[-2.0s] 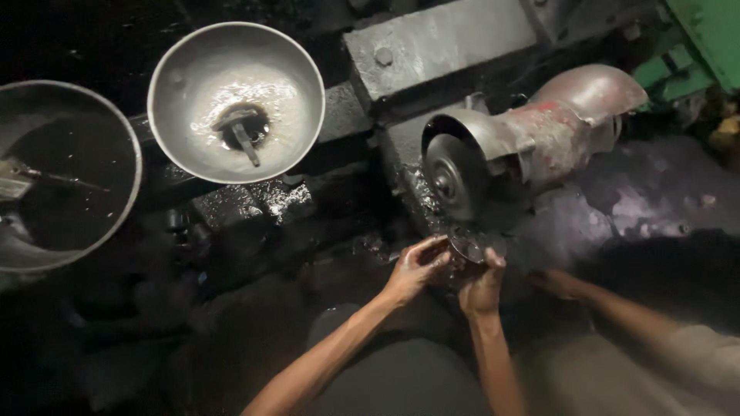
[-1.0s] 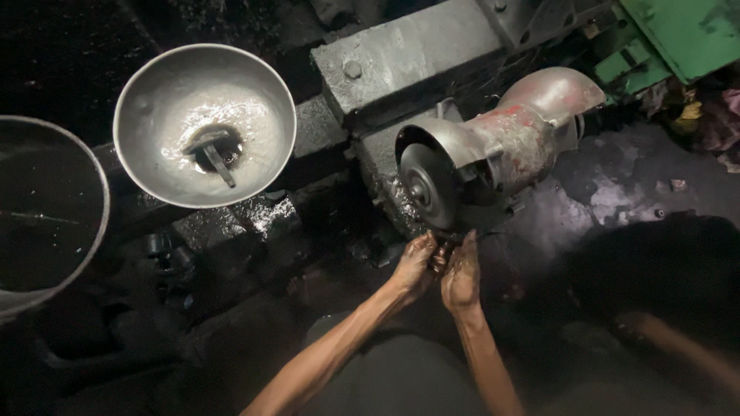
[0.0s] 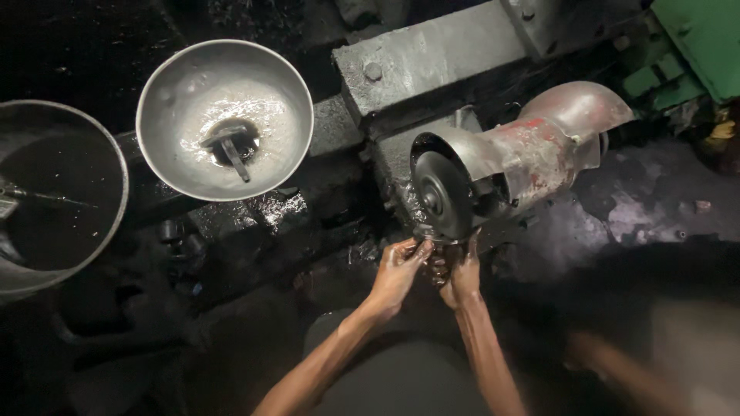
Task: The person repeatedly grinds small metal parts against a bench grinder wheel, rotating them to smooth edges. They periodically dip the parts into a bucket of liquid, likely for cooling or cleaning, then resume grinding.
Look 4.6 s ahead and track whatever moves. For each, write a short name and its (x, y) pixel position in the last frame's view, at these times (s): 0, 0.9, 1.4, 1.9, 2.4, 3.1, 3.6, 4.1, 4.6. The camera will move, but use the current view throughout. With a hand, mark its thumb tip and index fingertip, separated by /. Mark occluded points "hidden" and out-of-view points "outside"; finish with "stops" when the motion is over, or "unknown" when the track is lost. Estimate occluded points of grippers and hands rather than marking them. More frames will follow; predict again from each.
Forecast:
metal disc with shaft: (445, 243) (446, 248) (448, 249) (470, 252) (439, 255) (402, 246) (410, 245) (403, 242) (400, 242)
left hand: (431, 242)/(438, 241) (420, 252)/(423, 243) (425, 251)/(429, 262) (453, 252)/(448, 247) (427, 265)/(420, 250) (385, 261)/(388, 246) (395, 258)/(398, 244) (389, 252)/(391, 240) (390, 254)/(392, 236)
right hand: (478, 229)/(436, 239) (486, 244)/(440, 250) (488, 242)/(440, 254) (501, 258)/(474, 250) (465, 258)/(439, 268) (408, 260)/(406, 259) (418, 253)/(421, 263) (409, 252)/(412, 257) (407, 253)/(413, 257)

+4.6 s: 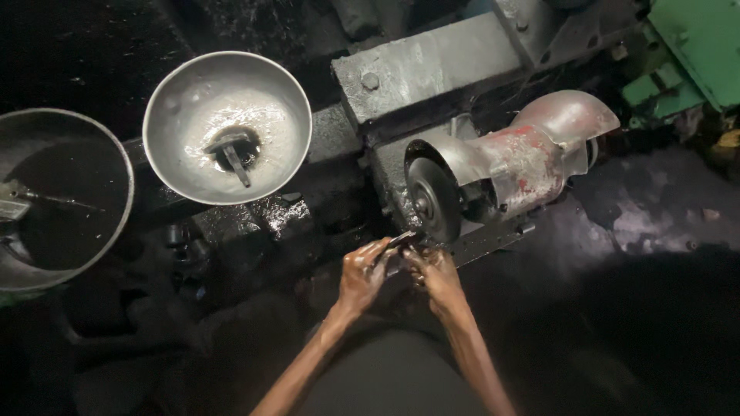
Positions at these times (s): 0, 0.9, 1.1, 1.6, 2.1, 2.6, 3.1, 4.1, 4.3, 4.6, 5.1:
metal disc with shaft: (399, 244) (402, 239) (407, 242) (406, 243) (405, 244) (407, 243) (415, 243) (403, 242) (402, 241) (403, 237) (406, 236)
left hand: (389, 255)/(390, 238) (383, 256)/(387, 241) (399, 249)/(402, 240) (393, 252)/(395, 240) (395, 255)/(394, 243) (396, 254)/(395, 239) (405, 248)/(407, 233) (396, 253)/(394, 240) (399, 250)/(399, 238) (389, 254)/(390, 236) (401, 244)/(398, 228)
right hand: (406, 254)/(411, 258) (409, 251)/(418, 262) (419, 252)/(425, 259) (409, 256)/(419, 267) (414, 252)/(427, 266) (417, 253)/(423, 264) (428, 253)/(434, 262) (414, 252)/(425, 264) stops

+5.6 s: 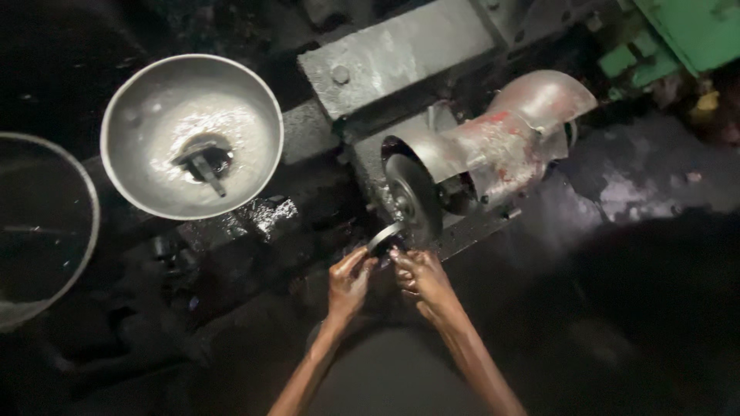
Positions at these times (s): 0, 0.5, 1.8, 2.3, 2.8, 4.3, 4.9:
metal disc with shaft: (386, 240) (389, 236) (434, 247) (436, 248) (428, 246) (440, 243) (437, 245)
left hand: (373, 258)/(370, 244) (382, 243)/(380, 231) (412, 250)/(414, 227) (418, 254)/(417, 233) (410, 253)/(410, 237) (381, 238)/(425, 241) (381, 241)/(429, 244)
right hand: (394, 254)/(405, 266) (399, 251)/(409, 265) (425, 249)/(431, 228) (432, 252)/(442, 227) (428, 249)/(438, 230) (428, 253)/(432, 243) (425, 256)/(429, 248)

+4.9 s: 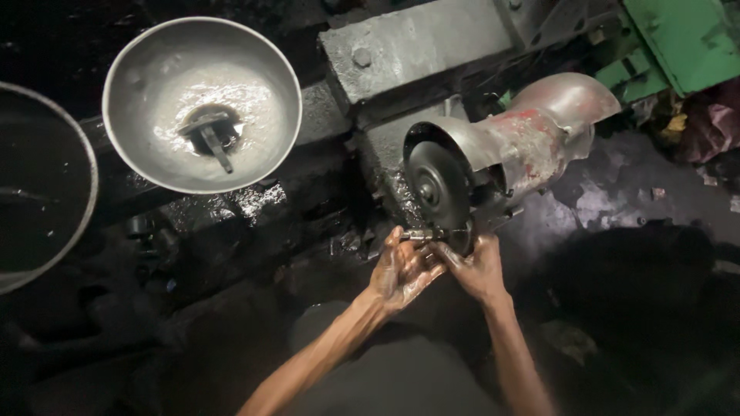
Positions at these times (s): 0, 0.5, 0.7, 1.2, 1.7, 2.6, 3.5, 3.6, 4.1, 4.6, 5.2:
metal disc with shaft: (449, 235) (446, 254) (457, 244) (436, 233) (433, 230) (460, 239) (454, 235) (455, 237) (458, 239) (454, 241) (454, 248)
left hand: (394, 228)/(440, 234) (434, 275)/(440, 244) (438, 257)/(448, 235) (417, 239)/(434, 234) (420, 246)/(442, 239) (398, 235)/(454, 240) (389, 233)/(454, 238) (391, 230)/(454, 239) (400, 228)/(457, 240) (398, 233)/(449, 244) (432, 260)/(442, 238)
right hand: (435, 245)/(440, 238) (443, 276)/(445, 253) (450, 256)/(468, 240) (440, 239)/(450, 217) (439, 238)/(444, 219) (453, 249)/(453, 244) (448, 247)/(446, 244) (447, 244)/(448, 243) (451, 248)/(450, 241) (446, 251)/(443, 251) (451, 267)/(452, 252)

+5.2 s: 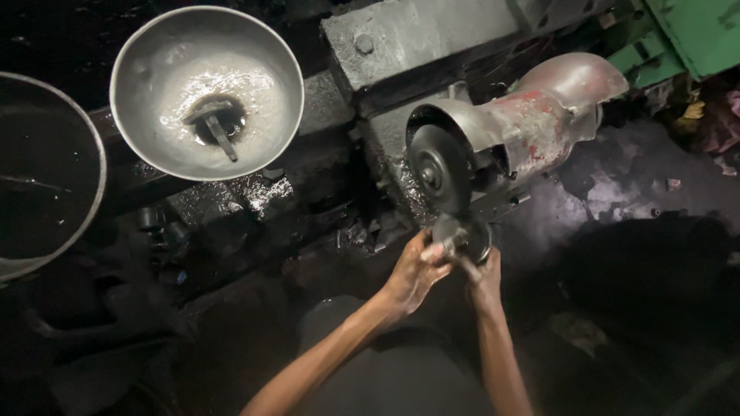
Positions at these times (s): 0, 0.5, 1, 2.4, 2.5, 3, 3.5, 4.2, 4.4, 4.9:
metal disc with shaft: (461, 237) (444, 225) (441, 223) (463, 227) (464, 225) (461, 222) (456, 256) (460, 235) (450, 234) (436, 232)
left hand: (439, 246)/(449, 226) (423, 231)/(435, 227) (424, 233)/(433, 228) (400, 219)/(463, 226) (402, 222)/(463, 225) (397, 218)/(456, 224) (417, 267)/(447, 250) (418, 243)/(441, 239) (416, 238)/(440, 232) (415, 242)/(430, 233)
right hand: (458, 257)/(459, 243) (461, 236)/(466, 226) (455, 232)/(453, 219) (454, 243)/(452, 231) (457, 239)/(458, 226) (456, 240)/(454, 228) (457, 274)/(450, 264) (453, 244)/(452, 239) (447, 240)/(444, 241) (444, 242)/(444, 231)

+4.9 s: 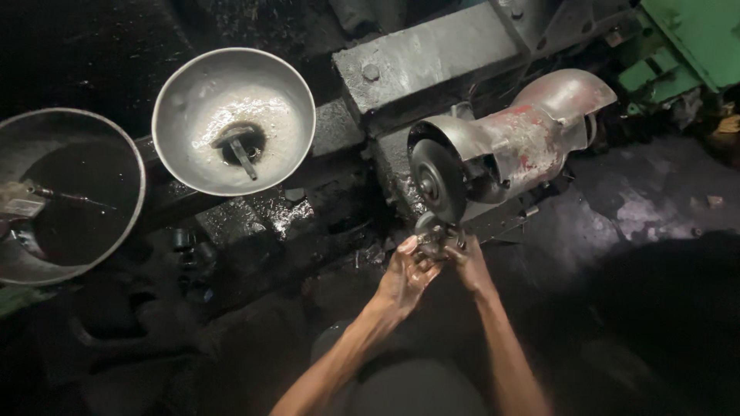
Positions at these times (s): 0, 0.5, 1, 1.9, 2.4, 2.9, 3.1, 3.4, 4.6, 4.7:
metal disc with shaft: (437, 235) (430, 233) (456, 230) (456, 224) (457, 222) (457, 221) (446, 235) (442, 246) (435, 228) (433, 228)
left hand: (411, 241)/(428, 234) (413, 245)/(428, 238) (393, 229)/(450, 236) (392, 224)/(452, 228) (394, 227)/(450, 229) (396, 226)/(445, 230) (394, 228)/(439, 240) (428, 262)/(426, 241) (407, 233)/(426, 225) (401, 234)/(421, 227)
right hand: (448, 246)/(448, 235) (443, 240)/(441, 228) (449, 243)/(457, 228) (451, 238)/(455, 233) (455, 237)/(456, 231) (456, 235)/(454, 233) (451, 246)/(452, 238) (460, 259)/(459, 238) (454, 235)/(459, 221) (451, 235)/(454, 222)

